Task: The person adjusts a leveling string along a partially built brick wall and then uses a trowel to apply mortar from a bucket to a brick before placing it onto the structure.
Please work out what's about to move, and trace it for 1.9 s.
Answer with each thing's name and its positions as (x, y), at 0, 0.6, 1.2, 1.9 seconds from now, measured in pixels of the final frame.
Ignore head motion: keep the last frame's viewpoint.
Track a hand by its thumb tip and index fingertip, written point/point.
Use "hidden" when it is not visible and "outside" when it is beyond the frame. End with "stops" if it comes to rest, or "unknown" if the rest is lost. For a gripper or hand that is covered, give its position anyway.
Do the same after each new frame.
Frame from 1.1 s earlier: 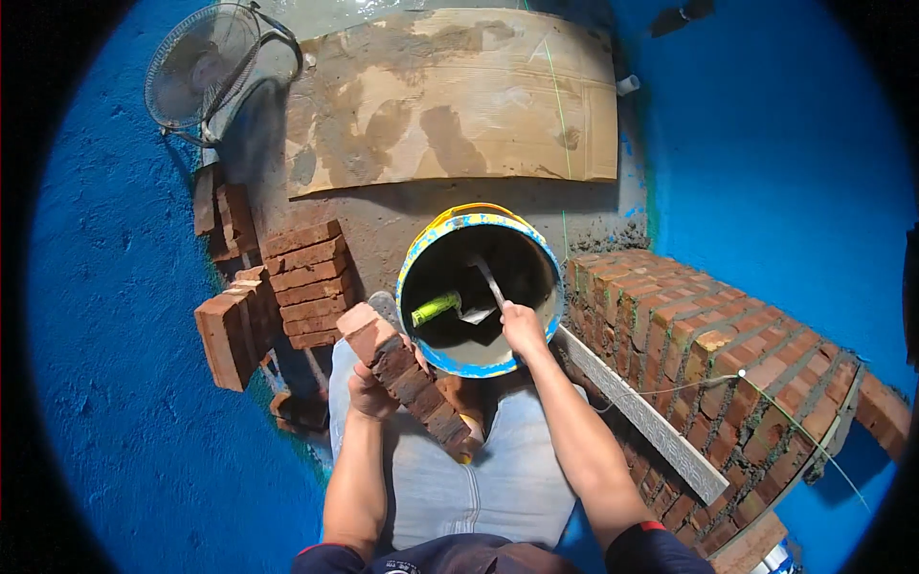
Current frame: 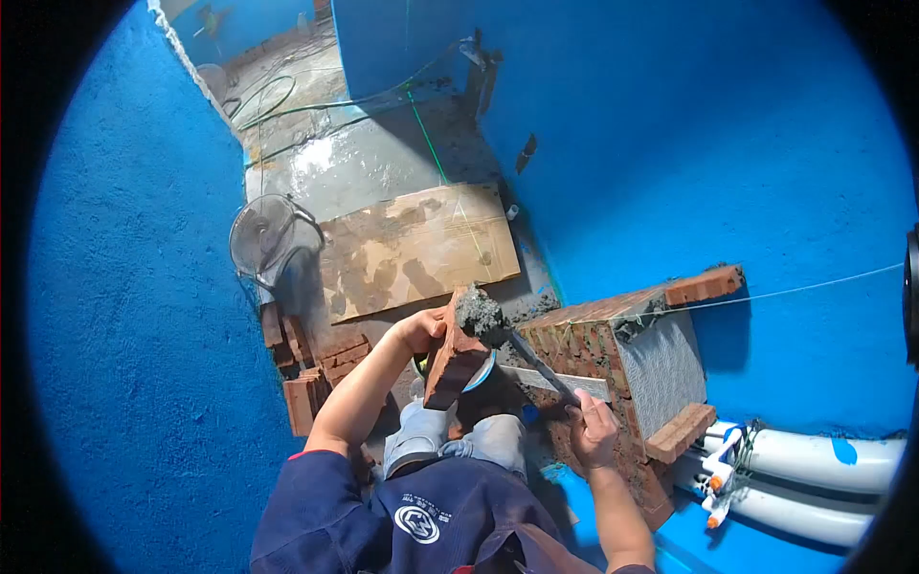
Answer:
red clay brick: (458, 349) (435, 318) (438, 342) (456, 367)
long narrow metal trowel: (537, 363) (522, 374) (507, 369) (532, 395)
left hand: (437, 330)/(474, 317) (415, 311)/(443, 284) (412, 361)/(419, 321) (435, 372)/(468, 344)
right hand: (573, 408)/(580, 392) (537, 425)/(541, 414) (514, 419)/(519, 416) (551, 436)/(559, 428)

